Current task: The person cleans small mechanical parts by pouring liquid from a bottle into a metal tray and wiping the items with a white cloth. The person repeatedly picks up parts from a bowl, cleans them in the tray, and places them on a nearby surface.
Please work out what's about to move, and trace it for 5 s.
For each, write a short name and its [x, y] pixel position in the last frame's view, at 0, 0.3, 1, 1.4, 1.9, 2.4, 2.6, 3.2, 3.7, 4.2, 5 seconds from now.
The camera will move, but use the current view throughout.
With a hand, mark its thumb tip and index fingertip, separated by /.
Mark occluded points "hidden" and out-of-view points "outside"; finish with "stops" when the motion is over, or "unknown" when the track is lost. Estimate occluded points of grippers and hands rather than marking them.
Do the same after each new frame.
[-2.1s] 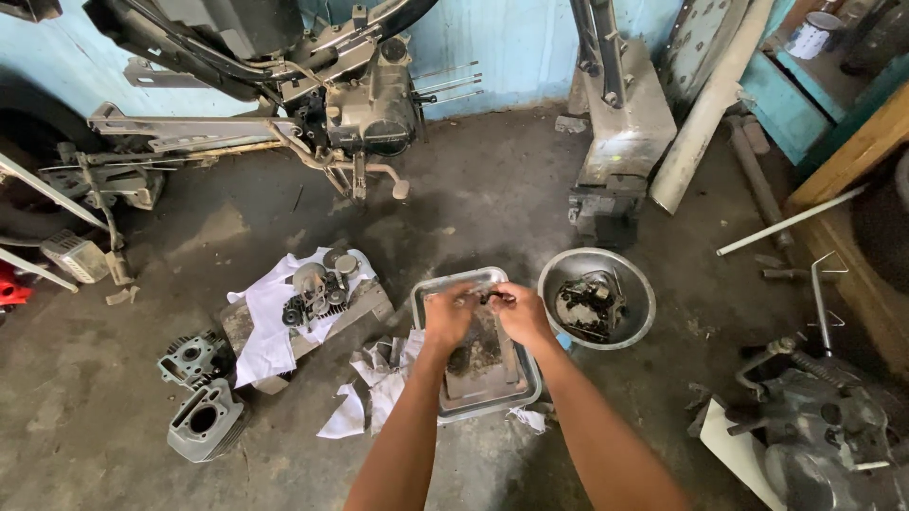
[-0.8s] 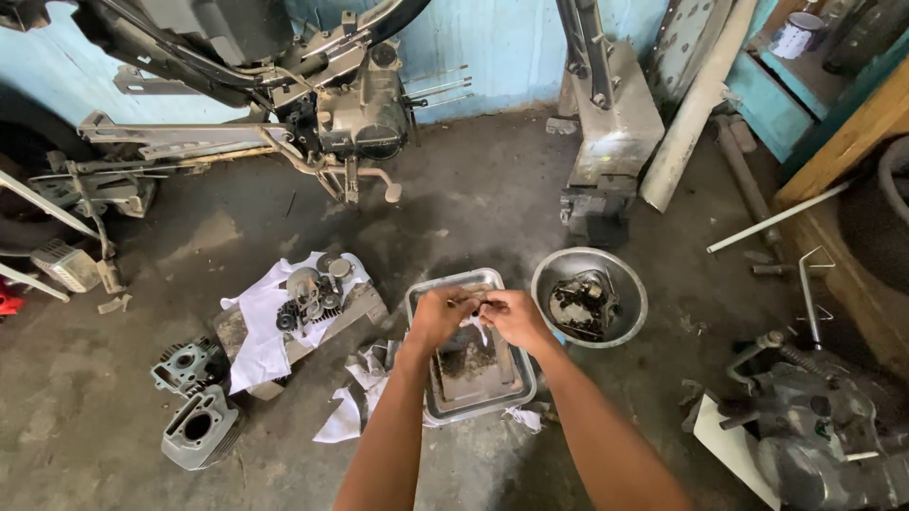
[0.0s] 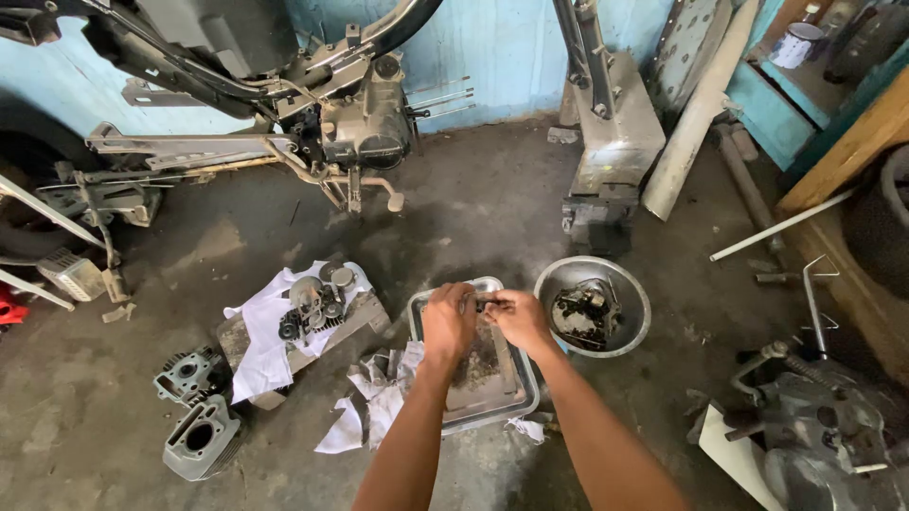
small dark metal engine part: [483, 304] [485, 290] [477, 286] [476, 295] [485, 284] [478, 288] [478, 291] [480, 288] [485, 297] [487, 300] [479, 301]
small white cloth scrap: [470, 308] [477, 297] [487, 287] [477, 323] [478, 290] [473, 294] [472, 296] [471, 301] [472, 304] [473, 310] [463, 305]
left hand: [472, 303]/[473, 295] [477, 294]/[474, 289] [476, 295]/[475, 284] [469, 297]/[468, 295] [484, 297]/[477, 280] [481, 296]/[476, 291] [471, 287]/[469, 291] [453, 287]/[458, 291] [472, 299]/[476, 287] [478, 305]/[481, 298] [470, 291]/[467, 303]
right hand: [487, 307]/[488, 297] [490, 296]/[491, 286] [485, 302]/[487, 295] [480, 314]/[483, 301] [486, 297]/[491, 292] [484, 296]/[487, 291] [484, 295]/[485, 288] [493, 288]/[492, 281] [495, 289]/[493, 290] [496, 287]/[495, 290] [492, 294]/[491, 295]

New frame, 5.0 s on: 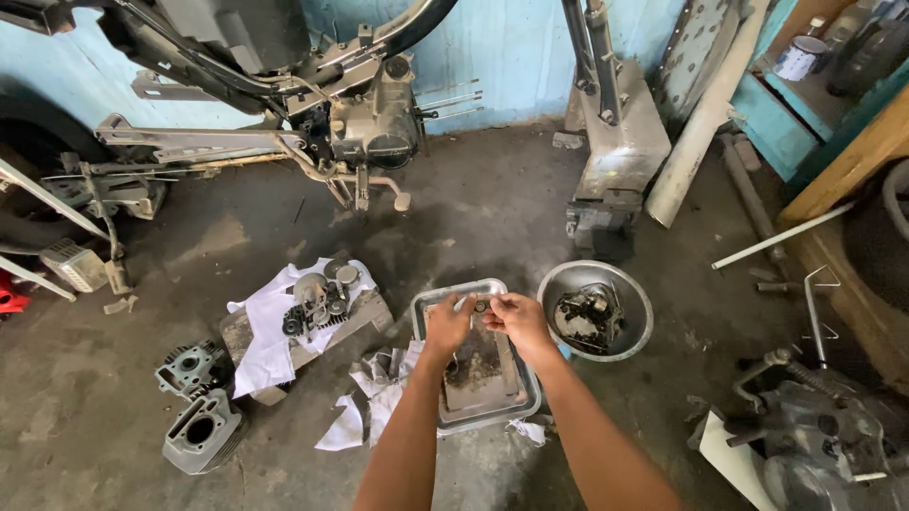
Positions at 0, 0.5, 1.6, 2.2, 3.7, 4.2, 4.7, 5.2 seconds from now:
small dark metal engine part: [481, 305] [489, 304] [462, 308] [470, 309] [469, 310] [468, 305] [468, 304] [475, 309]
small white cloth scrap: [466, 308] [478, 327] [450, 298] [455, 306] [456, 307] [457, 307] [452, 298] [462, 325]
left hand: [473, 295]/[469, 307] [480, 310]/[478, 303] [446, 295]/[455, 300] [457, 296]/[460, 294] [458, 309]/[458, 304] [449, 299]/[446, 294] [459, 300]/[457, 292] [466, 309]/[464, 315]
right hand: [495, 298]/[494, 299] [502, 295]/[499, 299] [475, 308]/[475, 307] [477, 313]/[480, 305] [474, 317]/[480, 311] [476, 306]/[482, 302] [476, 304]/[482, 299] [481, 312]/[482, 302]

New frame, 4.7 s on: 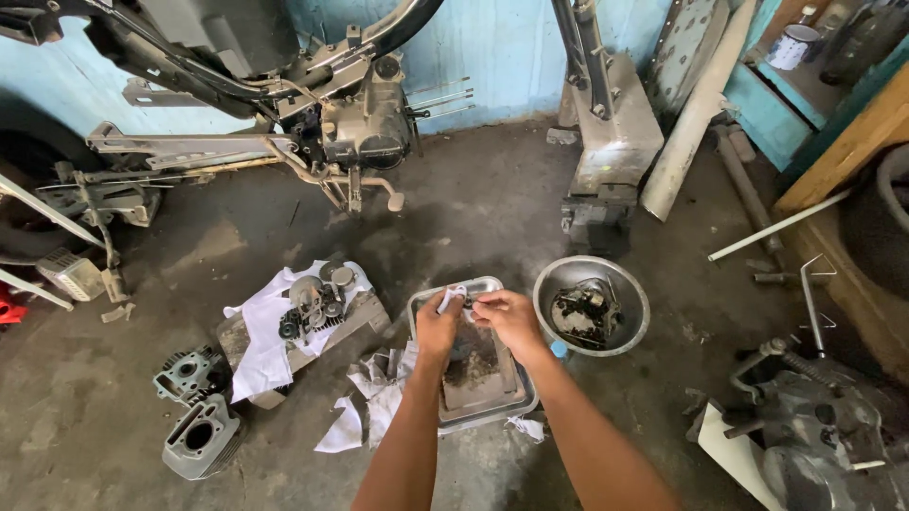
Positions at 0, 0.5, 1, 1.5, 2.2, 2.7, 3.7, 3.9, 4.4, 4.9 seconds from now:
small dark metal engine part: [469, 304] [477, 308] [488, 317] [489, 318] [492, 314] [487, 309] [484, 317] [488, 312] [476, 307] [480, 305]
small white cloth scrap: [453, 298] [464, 325] [475, 318] [478, 325] [479, 318] [476, 318] [478, 330] [484, 334] [458, 308] [464, 305]
left hand: [460, 300]/[458, 292] [467, 308]/[466, 314] [481, 324]/[480, 314] [482, 332]/[488, 315] [486, 324]/[489, 312] [477, 319]/[471, 309] [483, 318]/[480, 330] [496, 331]/[490, 335] [469, 298]/[471, 311] [479, 303]/[467, 295]
right hand: [477, 303]/[483, 298] [482, 311]/[484, 301] [490, 322]/[489, 307] [497, 307]/[496, 312] [499, 304]/[498, 308] [494, 302]/[493, 301] [491, 311]/[489, 308] [491, 311]/[495, 302] [481, 312]/[483, 304] [483, 319]/[486, 306]

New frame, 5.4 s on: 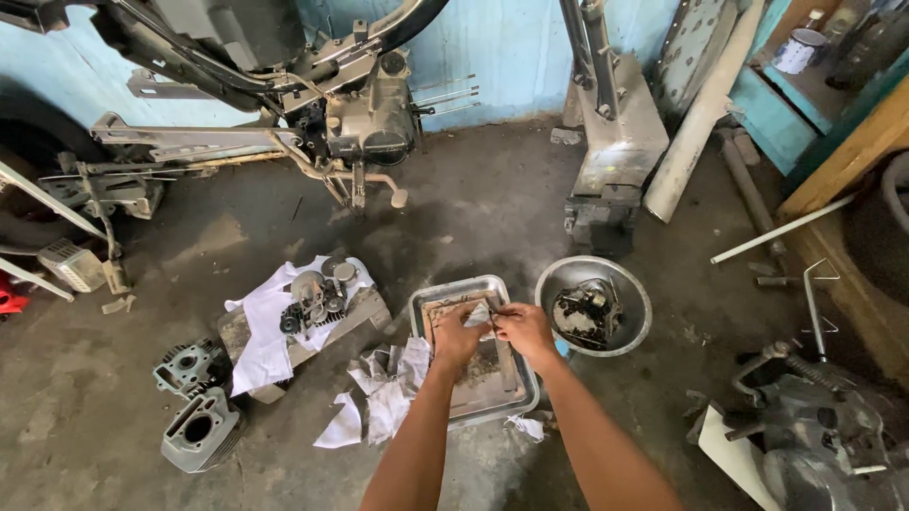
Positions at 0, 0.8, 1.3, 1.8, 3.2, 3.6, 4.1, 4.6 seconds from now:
small white cloth scrap: [479, 317] [478, 324] [469, 327] [475, 332] [464, 316] [458, 337] [480, 337] [477, 335]
left hand: [491, 323]/[478, 308] [480, 312]/[481, 308] [469, 316]/[464, 310] [481, 316]/[478, 318] [458, 302]/[459, 310] [450, 318]/[443, 318] [479, 321]/[483, 315] [476, 310]/[475, 312]

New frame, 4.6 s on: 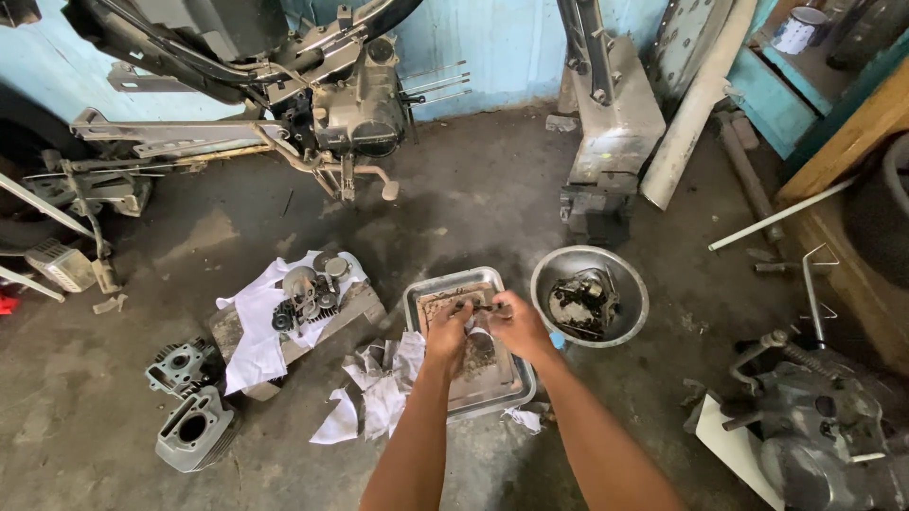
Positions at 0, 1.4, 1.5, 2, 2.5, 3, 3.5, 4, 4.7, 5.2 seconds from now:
small dark metal engine part: [477, 308] [460, 333] [456, 334] [457, 337] [458, 338] [455, 340] [462, 347] stops
small white cloth scrap: [473, 325] [460, 351] [458, 353] [456, 355] [451, 361] [450, 360] [454, 367] [454, 377] [455, 366] [454, 366]
plastic bottle with blue cap: [557, 341] [550, 346] [549, 335] [500, 336] [494, 342] [501, 346] [502, 344] [505, 339] [504, 343] [492, 342]
left hand: [472, 299]/[471, 302] [463, 332]/[460, 329] [460, 331]/[455, 328] [471, 335]/[463, 333] [459, 336]/[452, 336] [458, 340]/[452, 338] [465, 347]/[458, 343] [470, 358]/[466, 350] [461, 346]/[460, 345] [464, 344]/[457, 349]
right hand: [491, 317]/[495, 301] [539, 357]/[558, 332] [535, 345]/[557, 321] [499, 357]/[498, 330] [504, 365]/[495, 335] [516, 370]/[501, 342] [513, 364]/[500, 341] [513, 355]/[505, 325] [516, 366]/[506, 338] [500, 365]/[492, 334]

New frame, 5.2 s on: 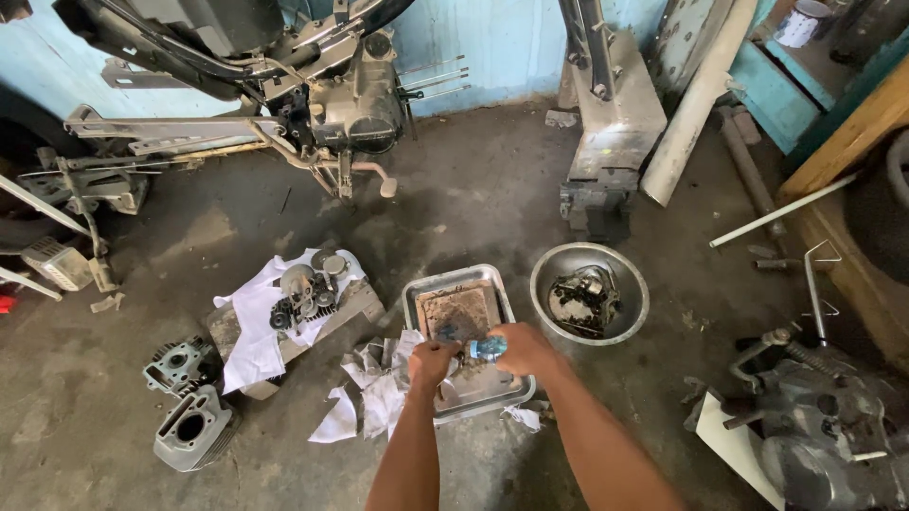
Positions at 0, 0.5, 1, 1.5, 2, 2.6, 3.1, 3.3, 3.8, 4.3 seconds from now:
small dark metal engine part: [462, 351] [462, 353] [464, 349] [468, 348] [464, 343] [462, 329] [459, 335] [463, 332] [469, 337] [479, 326]
small white cloth scrap: [450, 370] [452, 370] [455, 369] [460, 369] [460, 365] [461, 348] [482, 318] [472, 326] [477, 341] [484, 327]
plastic bottle with blue cap: [489, 348] [499, 359] [521, 338] [557, 357] [559, 360] stops
left hand: [460, 348]/[453, 353] [460, 349]/[453, 353] [463, 350]/[461, 349] [465, 350]/[464, 350] [467, 344]/[464, 348] [460, 324]/[458, 324] [454, 322]/[454, 322] [466, 319]/[469, 324] [467, 330]/[469, 327] [478, 308]/[475, 310]
right hand: [497, 370]/[488, 338] [512, 376]/[499, 351] [526, 352]/[524, 315] [553, 362]/[561, 344] [539, 341]/[550, 325] [470, 344]/[471, 340] [501, 316]/[500, 313] [475, 326]/[475, 317] [476, 336]/[481, 328] [486, 321]/[486, 319]

